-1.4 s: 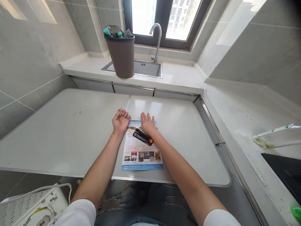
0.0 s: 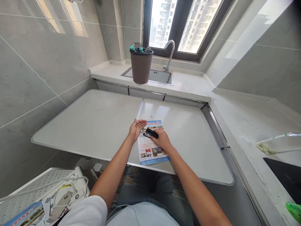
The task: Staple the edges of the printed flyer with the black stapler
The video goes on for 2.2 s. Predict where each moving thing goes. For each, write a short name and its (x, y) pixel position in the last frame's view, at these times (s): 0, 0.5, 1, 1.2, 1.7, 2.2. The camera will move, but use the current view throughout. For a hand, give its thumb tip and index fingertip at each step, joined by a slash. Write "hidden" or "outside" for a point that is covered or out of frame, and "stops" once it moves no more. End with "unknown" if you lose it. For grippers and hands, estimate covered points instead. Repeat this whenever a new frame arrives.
black stapler: (151, 134) (147, 127) (155, 133) (155, 135) (155, 138) (155, 138)
left hand: (137, 118)/(144, 121) (136, 119)/(141, 119) (132, 118)/(135, 117) (132, 119)/(135, 118) (131, 119)/(135, 117) (131, 118)/(138, 116)
right hand: (151, 137)/(151, 134) (149, 130)/(144, 128) (155, 136)/(154, 133) (154, 138)/(154, 136) (156, 120)/(153, 116) (148, 116)/(146, 113)

